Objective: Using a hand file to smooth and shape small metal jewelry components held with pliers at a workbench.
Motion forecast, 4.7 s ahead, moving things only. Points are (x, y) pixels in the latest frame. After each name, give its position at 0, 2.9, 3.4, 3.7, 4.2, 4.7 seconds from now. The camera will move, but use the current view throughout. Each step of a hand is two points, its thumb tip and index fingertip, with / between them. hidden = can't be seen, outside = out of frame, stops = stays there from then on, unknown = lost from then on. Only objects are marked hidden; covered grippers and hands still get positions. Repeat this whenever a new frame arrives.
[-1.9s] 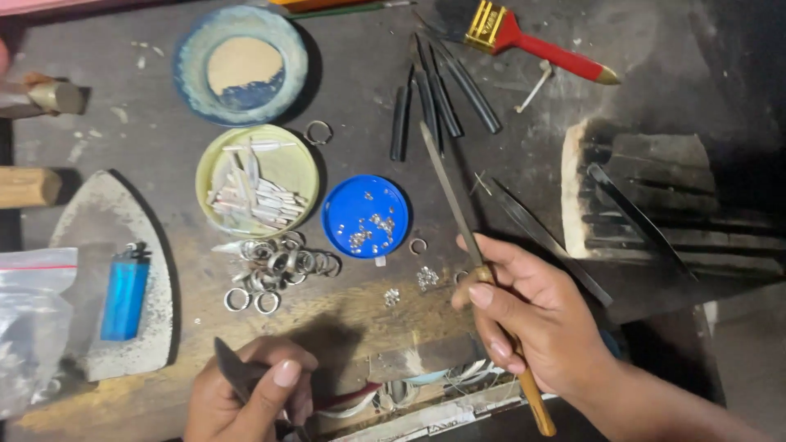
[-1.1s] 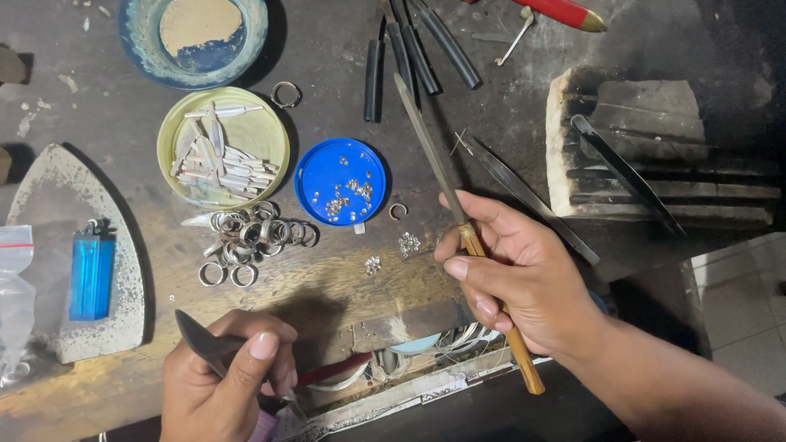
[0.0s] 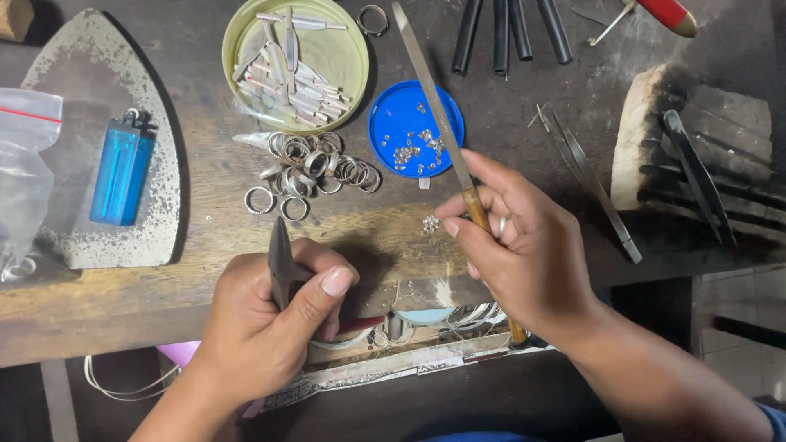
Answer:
hand file with wooden handle: (464, 180) (579, 211) stops
needle-nose pliers: (284, 276) (282, 274) (363, 316) stops
left hand: (343, 271)/(346, 300) (347, 270)/(353, 291) (413, 312)/(401, 336) (415, 313)/(396, 340) stops

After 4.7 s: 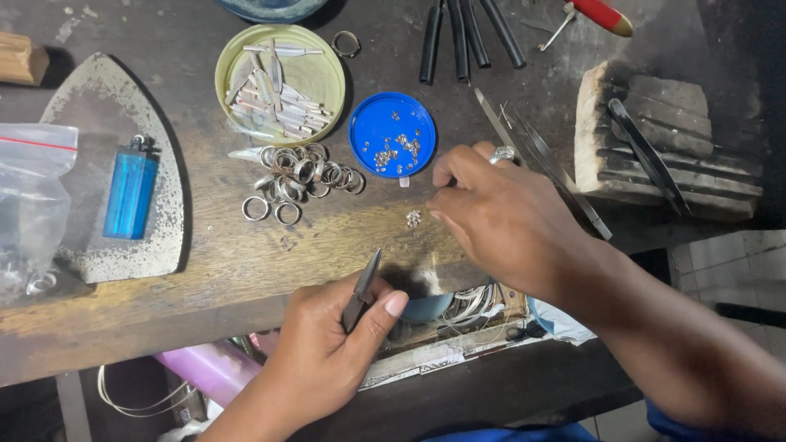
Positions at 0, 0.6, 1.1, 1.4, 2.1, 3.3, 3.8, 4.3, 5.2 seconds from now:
needle-nose pliers: (356, 307) (412, 327) (422, 339) (421, 338) (419, 339) (419, 343) (415, 339) (413, 335) (434, 346)
tiny metal jewelry component: hidden (482, 266) (486, 275) (478, 291) (465, 296) (469, 303) (469, 299) (451, 291) (474, 299)
left hand: (400, 298)/(386, 327) (444, 332)/(439, 349) (451, 342)/(437, 341) (446, 345)/(430, 333) (437, 347)/(415, 330) (444, 349)/(417, 357) (434, 344)/(412, 352) (438, 336)/(416, 355) (454, 350)/(438, 324)
right hand: (438, 210)/(447, 214) (488, 265)/(480, 278) (492, 271)/(484, 284) (484, 283)/(488, 301) (479, 293)/(479, 311) (476, 319)/(471, 305) (475, 321)/(468, 296) (475, 312)/(469, 275) (470, 307)/(466, 304)

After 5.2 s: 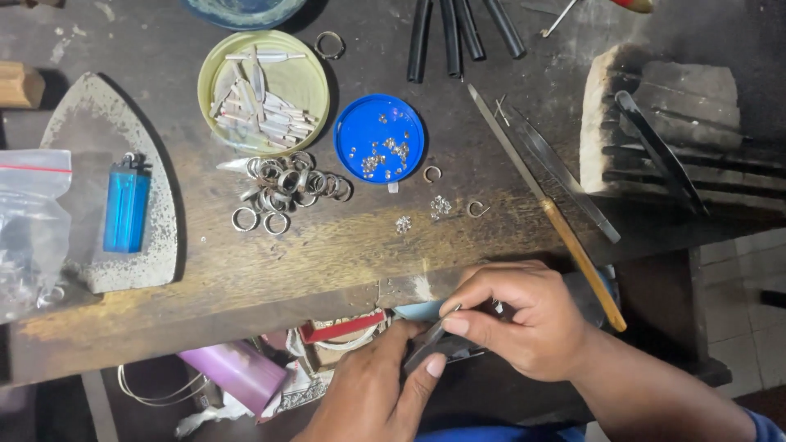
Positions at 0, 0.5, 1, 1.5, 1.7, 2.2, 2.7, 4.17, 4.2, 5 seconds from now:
needle-nose pliers: (420, 351) (410, 345) (400, 334) (395, 333) (400, 335) (414, 343) (420, 341) (414, 351) (410, 349) (391, 329)
tiny metal jewelry component: (457, 308) (443, 307) (432, 296) (431, 294) (437, 298) (457, 313) (466, 308) hidden hidden (420, 289)
left hand: (437, 358)/(428, 328) (427, 337)/(424, 329) (407, 335)/(398, 336) (414, 329)/(399, 344) (418, 328)/(400, 347) (423, 344)/(417, 334) (428, 341)/(415, 344) (426, 353)/(409, 366) (424, 356)/(411, 367) (396, 346)/(392, 344)
right hand: (445, 321)/(443, 316) (428, 323)/(432, 315) (437, 302)/(432, 292) (440, 295)/(434, 285) (442, 292)/(433, 284) (451, 288)/(440, 274) (470, 271)/(449, 258) (496, 285)/(473, 258) (493, 289)/(471, 262) (561, 266)/(558, 235)

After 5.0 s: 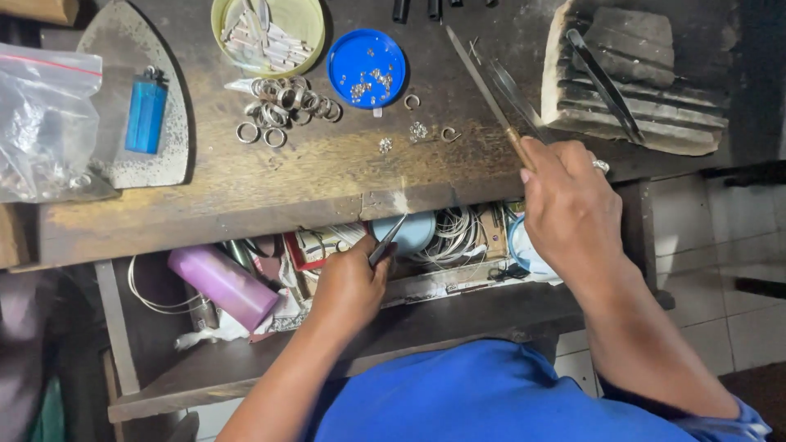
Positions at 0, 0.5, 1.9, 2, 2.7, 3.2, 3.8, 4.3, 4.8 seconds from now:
hand file with wooden handle: (511, 131) (485, 258) (458, 257) (477, 277) (447, 244) (444, 241) (444, 241) (441, 241) (449, 210)
left hand: (383, 264)/(380, 265) (386, 259)/(383, 260) (389, 255)/(384, 260) (392, 253)/(382, 263) (384, 248)/(383, 261) (385, 245)/(383, 262) (385, 249)/(383, 263) (384, 247)/(382, 261) (401, 250)/(394, 274)
right hand: (527, 171)/(527, 147) (505, 288)/(487, 257) (476, 278)/(457, 245) (490, 291)/(470, 258) (460, 256)/(439, 233) (457, 254)/(438, 231) (459, 250)/(438, 229) (454, 248)/(435, 225) (445, 246)/(449, 194)

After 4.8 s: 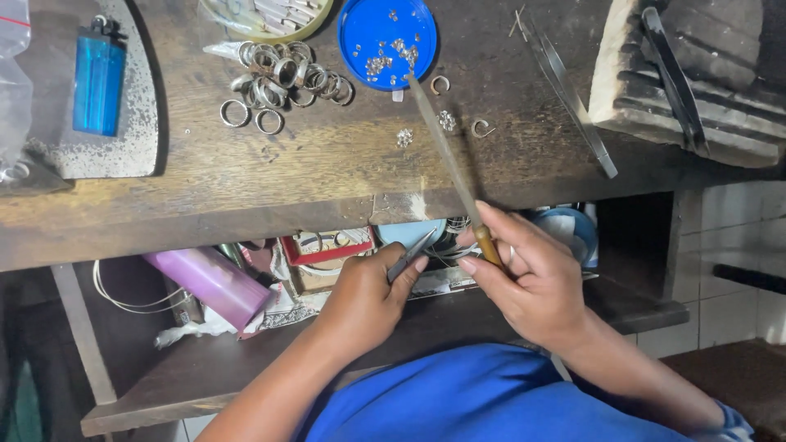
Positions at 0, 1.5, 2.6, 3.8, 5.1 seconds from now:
hand file with wooden handle: (473, 215) (442, 208) (460, 263) (471, 290) (450, 248)
tiny metal jewelry component: (436, 228) (443, 245) (425, 213) stops
left hand: (417, 259)/(406, 284) (424, 268)/(411, 286) (424, 257)/(422, 267) (421, 254)/(422, 283) (424, 258)/(415, 282)
right hand: (470, 261)/(481, 204) (452, 240)/(449, 191) (480, 290)/(462, 250) (487, 309)/(468, 278) (468, 276)/(456, 234)

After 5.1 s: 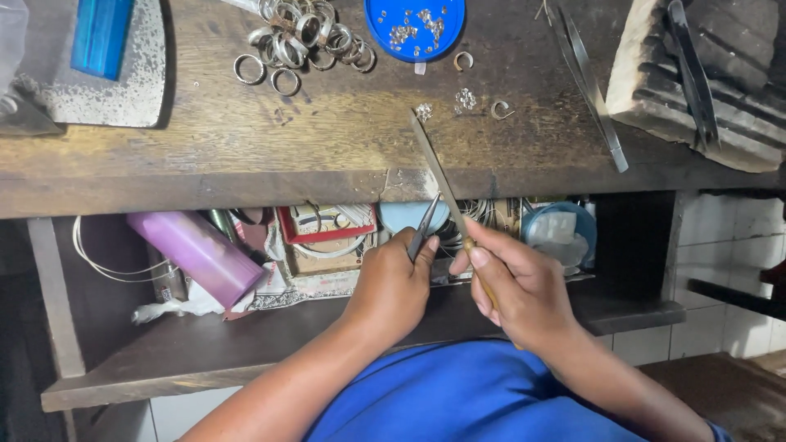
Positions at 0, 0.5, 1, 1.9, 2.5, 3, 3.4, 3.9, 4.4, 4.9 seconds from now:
hand file with wooden handle: (463, 231) (458, 221) (458, 219) (464, 184) (464, 203) (463, 203) (465, 205) (475, 195) stops
needle-nose pliers: (416, 242) (416, 242) (415, 244) (404, 262) (413, 269) stops
tiny metal jewelry component: (440, 193) (439, 193) (438, 195) (457, 230) (469, 245) stops
left hand: (433, 241)/(422, 266) (432, 242)/(421, 268) (428, 235)/(424, 267) (431, 268)/(408, 285) (438, 274)/(417, 285) (439, 276)/(423, 279) (436, 277)/(420, 282) (442, 277)/(452, 249) (439, 276)/(441, 258) (437, 274)/(427, 271)
right hand: (480, 260)/(469, 217) (475, 251)/(465, 210) (481, 242)/(465, 210) (476, 240)/(476, 175) (473, 251)/(481, 190) (471, 253)/(485, 192) (478, 251)/(488, 196) (475, 251)/(497, 188) stops

